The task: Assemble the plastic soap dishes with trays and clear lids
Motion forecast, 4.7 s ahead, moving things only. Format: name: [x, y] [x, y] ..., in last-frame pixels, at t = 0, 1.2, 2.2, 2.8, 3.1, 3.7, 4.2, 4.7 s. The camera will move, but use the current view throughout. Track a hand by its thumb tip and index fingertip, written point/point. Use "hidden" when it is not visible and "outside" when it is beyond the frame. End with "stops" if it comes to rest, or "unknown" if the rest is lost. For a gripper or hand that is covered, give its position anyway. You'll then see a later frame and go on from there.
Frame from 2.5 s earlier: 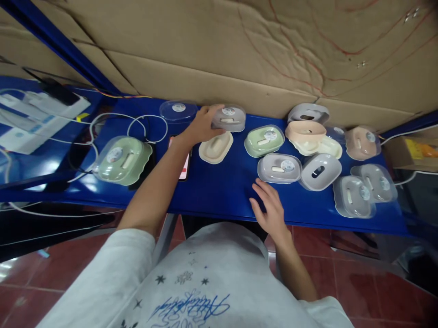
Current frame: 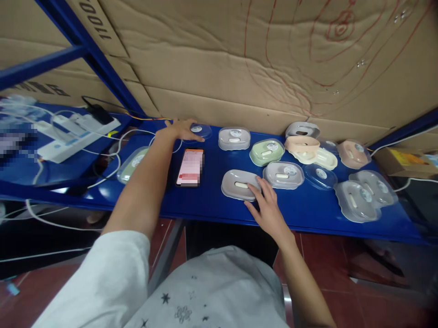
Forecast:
gray soap dish: [241, 184] [245, 185] [224, 157] [201, 134] [203, 135] [198, 135] stops
clear plastic lid: [196, 130] [245, 182] [223, 154] [201, 131] [203, 133] [198, 132] stops
gray soap dish: [283, 175] [283, 175] [283, 175] [283, 175] [283, 175] [247, 172] [226, 159] [226, 159]
gray soap dish: [356, 201] [356, 201] [356, 201] [356, 201] [356, 201] [346, 203] [271, 191] [258, 182]
left hand: [206, 141]/[199, 125] [246, 201]/[251, 174] [225, 170]/[223, 143] [207, 145]/[196, 122] [218, 147]/[214, 126] [244, 194]/[253, 178] [246, 197]/[253, 178] [255, 212]/[266, 196]
right hand: [247, 203]/[246, 184] [251, 201]/[258, 177] [262, 206]/[273, 184] [309, 192]/[312, 177] [297, 189]/[296, 175] [337, 208]/[358, 198] [281, 202]/[285, 180] [297, 156]/[298, 148]

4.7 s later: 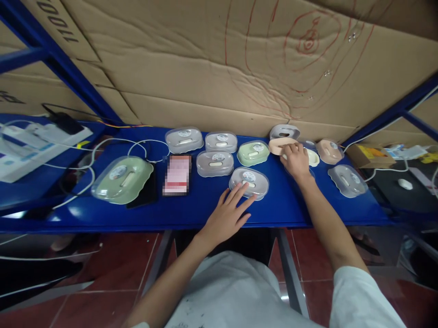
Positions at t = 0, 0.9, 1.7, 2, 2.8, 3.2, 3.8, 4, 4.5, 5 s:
gray soap dish: [248, 183] [262, 172] stops
peach soap dish: [283, 145] [255, 213] [252, 197] [236, 198] [233, 199] [232, 193] [233, 199] [231, 204] [227, 205] [224, 205]
clear plastic lid: [309, 146] [309, 146] [309, 146] [309, 146] [309, 146] [307, 144] [314, 153] [269, 197] [229, 198] [227, 203]
left hand: [247, 214]/[256, 197] [254, 220]/[244, 185] [229, 223]/[230, 200] [226, 219]/[230, 196] [225, 215]/[227, 201] [224, 210]/[226, 196] [222, 216]/[226, 205] [226, 219]/[225, 204] [222, 219]/[220, 189] [227, 220]/[223, 190]
right hand: [282, 156]/[282, 148] [267, 224]/[264, 223] [248, 208]/[245, 197] [228, 225]/[225, 205] [306, 157]/[303, 157] [301, 145]/[307, 139] [334, 155]/[335, 150] [291, 188]/[293, 187] [219, 220]/[210, 203] [242, 217]/[235, 198]

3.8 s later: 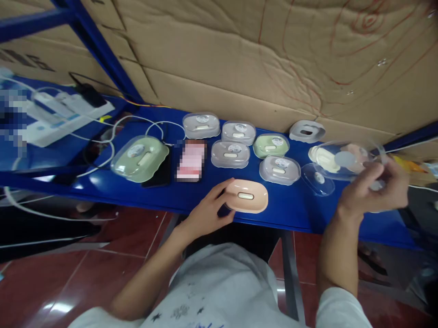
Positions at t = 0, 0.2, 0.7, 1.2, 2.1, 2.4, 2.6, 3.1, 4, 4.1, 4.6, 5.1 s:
peach soap dish: [246, 196] [243, 201] [241, 202] [237, 202] [248, 199] [309, 150] [299, 149] [295, 149] stops
clear plastic lid: [348, 159] [288, 211] [240, 199] [236, 201] [250, 200] [312, 148] [302, 147] [298, 146] stops
cream drip tray: [324, 159] [324, 159] [324, 159] [324, 159] [324, 159] [324, 159] [324, 159] [296, 169] [237, 191] [235, 191] [239, 198] [228, 214]
gray soap dish: [307, 131] [307, 131] [307, 131] [307, 131] [307, 131] [307, 131] [307, 131] [307, 131] [302, 130] [302, 132] [301, 172] [244, 199]
left hand: [231, 210]/[237, 199] [235, 214]/[236, 198] [230, 213]/[232, 182] [236, 215]/[235, 184] [234, 213]/[231, 182] [231, 207]/[236, 187] [231, 207]/[237, 196] [232, 207]/[237, 199] [233, 209]/[237, 200] [232, 207]/[236, 197] [232, 213]/[233, 184] [234, 218]/[236, 187]
right hand: [373, 163]/[372, 158] [314, 194]/[317, 193] [228, 214]/[221, 196] [251, 215]/[248, 194] [261, 211]/[268, 195] [307, 164]/[324, 147] [299, 156]/[307, 145] unknown

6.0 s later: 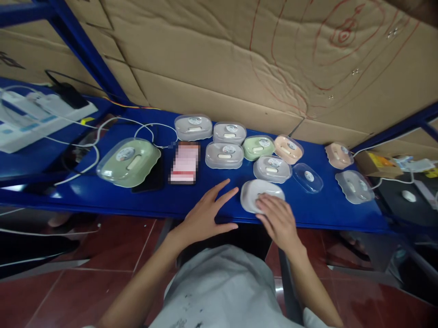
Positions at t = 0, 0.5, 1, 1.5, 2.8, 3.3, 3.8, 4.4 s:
gray soap dish: [224, 155] [224, 155] [224, 155] [224, 155] [241, 144] [240, 144] [237, 144] [235, 150]
gray soap dish: [262, 196] [247, 203] [246, 202] [243, 202] [288, 164] stops
clear plastic lid: [308, 178] [305, 179] [248, 198] [244, 200] [289, 161] stops
gray soap dish: [355, 187] [355, 187] [355, 187] [355, 187] [347, 184] [316, 165] [314, 158] [322, 151]
left hand: [234, 223]/[237, 189] [235, 222]/[238, 200] [233, 218]/[231, 184] [232, 217]/[233, 186] [243, 169]/[247, 154] [238, 155]/[242, 141] [235, 150]/[236, 139] [231, 146]/[233, 144]
right hand: [260, 214]/[256, 201] [301, 188]/[313, 176] [262, 217]/[261, 199] [252, 220]/[246, 202] [340, 188]/[357, 180] [316, 163]/[319, 157] [318, 153]/[319, 152] [303, 156]/[299, 155]

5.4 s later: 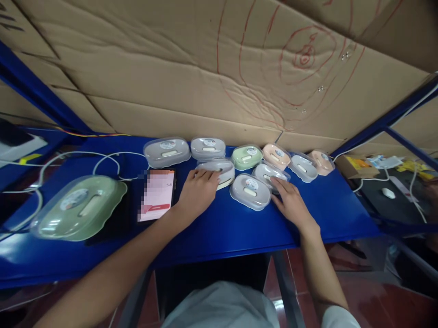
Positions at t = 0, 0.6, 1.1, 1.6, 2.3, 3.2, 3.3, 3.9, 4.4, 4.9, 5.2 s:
gray soap dish: [208, 148] [208, 148] [208, 148] [208, 148] [211, 150] [213, 151] [212, 151] [215, 153] stops
gray soap dish: [167, 152] [167, 152] [167, 152] [167, 152] [167, 152] [167, 152] [167, 152] [167, 152] [172, 155] [174, 153] [177, 154]
gray soap dish: [215, 169] [218, 169] [216, 169] [214, 169] [223, 182] stops
gray soap dish: [250, 191] [250, 191] [250, 191] [243, 190] [249, 211] stops
gray soap dish: [271, 177] [266, 168] [282, 183] stops
clear plastic lid: [272, 174] [265, 176] [259, 178] [260, 185] stops
clear plastic lid: [248, 154] [248, 154] [248, 154] [248, 154] [240, 153] [247, 152] [248, 152] [248, 148] [249, 144] stops
left hand: [216, 180]/[218, 177] [225, 192]/[224, 188] [220, 194]/[220, 189] [223, 195]/[223, 184] [196, 156]/[207, 145] [203, 159]/[210, 154] [203, 161]/[211, 154] [190, 146]/[201, 136] [166, 149]/[162, 139] [179, 165]/[183, 156] [177, 159]/[181, 153]
right hand: [272, 194]/[268, 180] [277, 173]/[271, 161] [261, 190]/[250, 181] [242, 205]/[236, 190] [239, 161]/[233, 144] [239, 168]/[232, 160] [240, 167]/[232, 157] [244, 148]/[239, 135] [233, 158]/[225, 151] [304, 151]/[305, 142] [320, 163]/[327, 154]

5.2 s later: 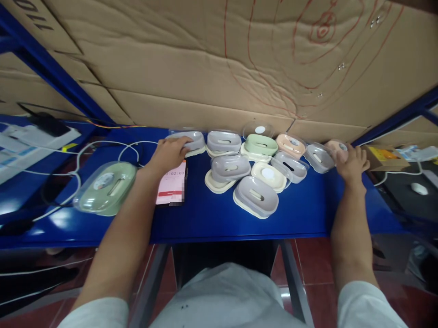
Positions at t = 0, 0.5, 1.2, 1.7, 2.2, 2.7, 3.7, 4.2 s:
gray soap dish: [188, 142] [188, 134] [208, 136] [227, 145] [225, 144] stops
gray soap dish: [319, 158] [319, 158] [317, 153] [314, 149] [290, 143] [293, 142] [293, 142] hidden
peach soap dish: [337, 151] [339, 154] [339, 154] [339, 154] [339, 154] [335, 152] [340, 147] [290, 135]
left hand: [187, 148]/[192, 142] [188, 143]/[195, 138] [207, 147]/[211, 141] [223, 156]/[229, 149] [221, 152]/[219, 138] [203, 143]/[203, 133] [192, 156]/[190, 144] [187, 146]/[188, 138]
right hand: [336, 153]/[345, 142] [359, 149]/[361, 143] [310, 161]/[316, 156] [318, 147]/[315, 149] [294, 152]/[288, 144] [328, 151]/[341, 145] [344, 149]/[341, 150] [298, 149]/[306, 134]

